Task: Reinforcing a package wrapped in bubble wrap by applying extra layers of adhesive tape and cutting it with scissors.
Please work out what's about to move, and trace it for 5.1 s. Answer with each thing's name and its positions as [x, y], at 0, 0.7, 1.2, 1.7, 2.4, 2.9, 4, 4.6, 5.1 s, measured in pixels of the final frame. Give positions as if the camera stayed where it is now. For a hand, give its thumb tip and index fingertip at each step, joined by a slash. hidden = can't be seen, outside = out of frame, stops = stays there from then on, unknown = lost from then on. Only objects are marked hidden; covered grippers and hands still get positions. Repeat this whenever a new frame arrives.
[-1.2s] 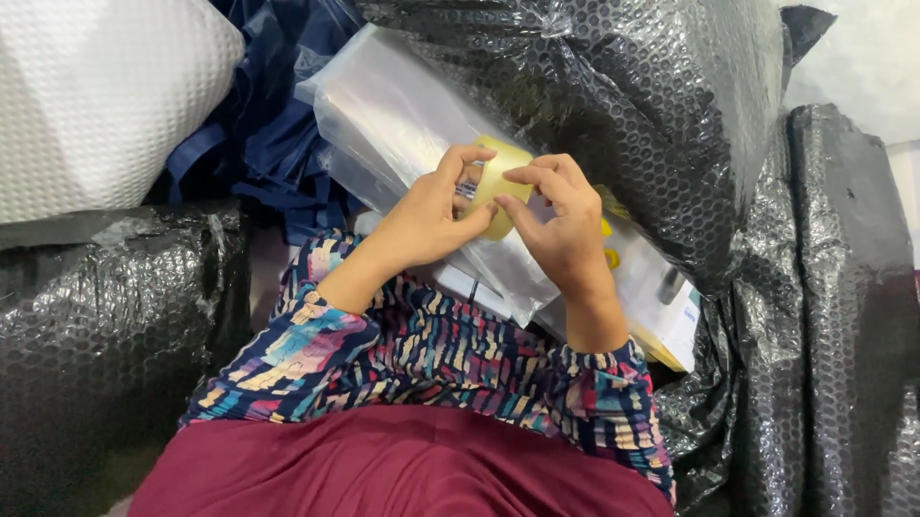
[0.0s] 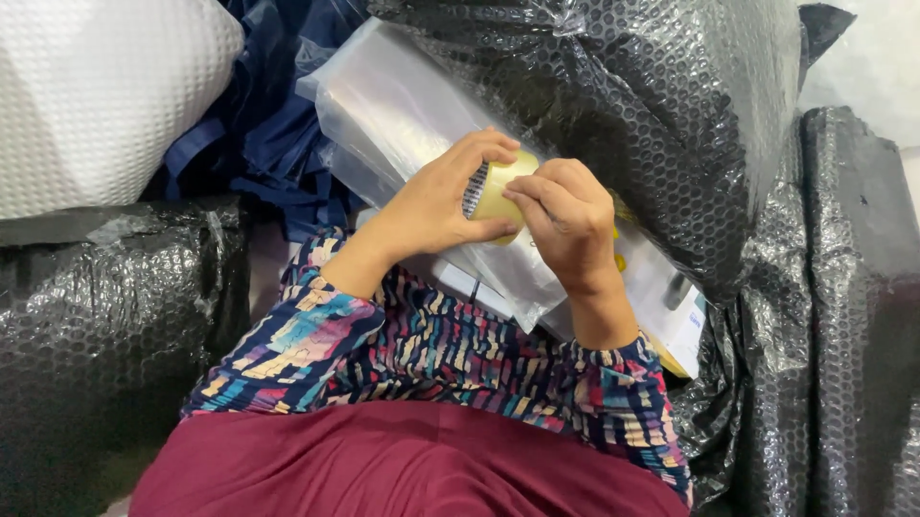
roll of clear yellowish tape: [500, 194] [499, 204] [504, 194] [501, 207] [508, 213] [508, 215] [507, 218] [511, 221] [512, 226]
yellow-handled scissors: [615, 247] [615, 247] [615, 247] [615, 247] [615, 247] [615, 247] [615, 247] [615, 247] [584, 248]
left hand: [519, 231]/[513, 162] [509, 246]/[511, 175] [497, 242]/[515, 154] [509, 244]/[517, 167] [522, 203]/[517, 163] [541, 176]/[535, 144] [543, 174]/[539, 160] [551, 172]/[556, 150] [550, 177]/[556, 149]
right hand: [507, 177]/[507, 182] [523, 178]/[525, 176] [534, 176]/[531, 176] [526, 176]/[527, 173] [538, 165]/[544, 144] [587, 179]/[596, 166] [516, 225]/[515, 206] [518, 241]/[514, 213] [596, 263]/[590, 236]

